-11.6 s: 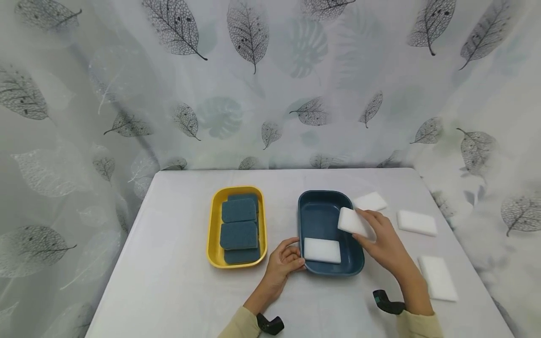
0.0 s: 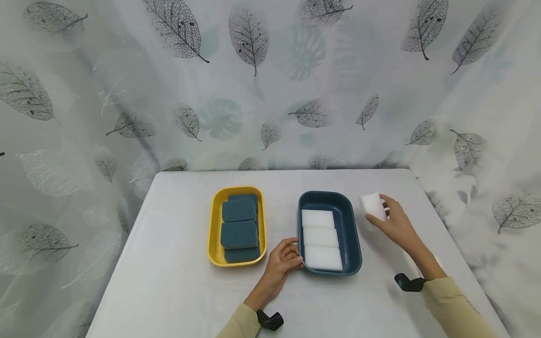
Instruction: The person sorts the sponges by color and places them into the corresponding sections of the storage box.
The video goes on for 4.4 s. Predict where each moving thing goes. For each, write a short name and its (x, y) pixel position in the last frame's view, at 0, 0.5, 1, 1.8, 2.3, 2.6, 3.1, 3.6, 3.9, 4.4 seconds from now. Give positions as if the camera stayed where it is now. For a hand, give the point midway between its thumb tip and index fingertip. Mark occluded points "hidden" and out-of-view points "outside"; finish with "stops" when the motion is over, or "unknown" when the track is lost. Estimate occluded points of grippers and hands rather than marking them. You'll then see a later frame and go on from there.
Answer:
white sponge: (374, 208) (350, 214) (330, 219) (312, 223) stops
right hand: (376, 206) (351, 204) (332, 211) (316, 214) (319, 214) (319, 215) (323, 214) (363, 217) (396, 230) (443, 264)

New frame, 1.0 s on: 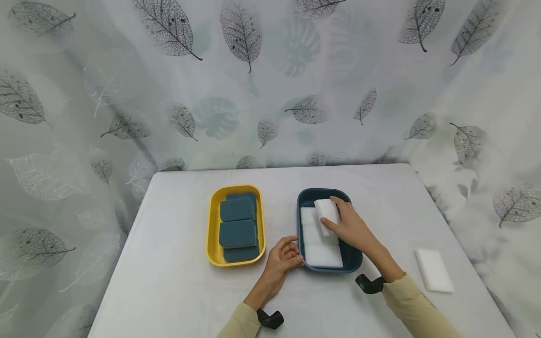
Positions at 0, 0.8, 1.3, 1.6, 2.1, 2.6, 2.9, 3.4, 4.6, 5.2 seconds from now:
white sponge: (328, 217) (311, 221) stops
white sponge: (434, 269) (434, 269) (434, 269) (434, 269) (434, 269) (434, 269) (434, 269) (432, 270) (431, 270) (409, 249)
right hand: (330, 208) (315, 212) (318, 212) (317, 213) (321, 212) (362, 214) (395, 227) (443, 260) (440, 273) (419, 249)

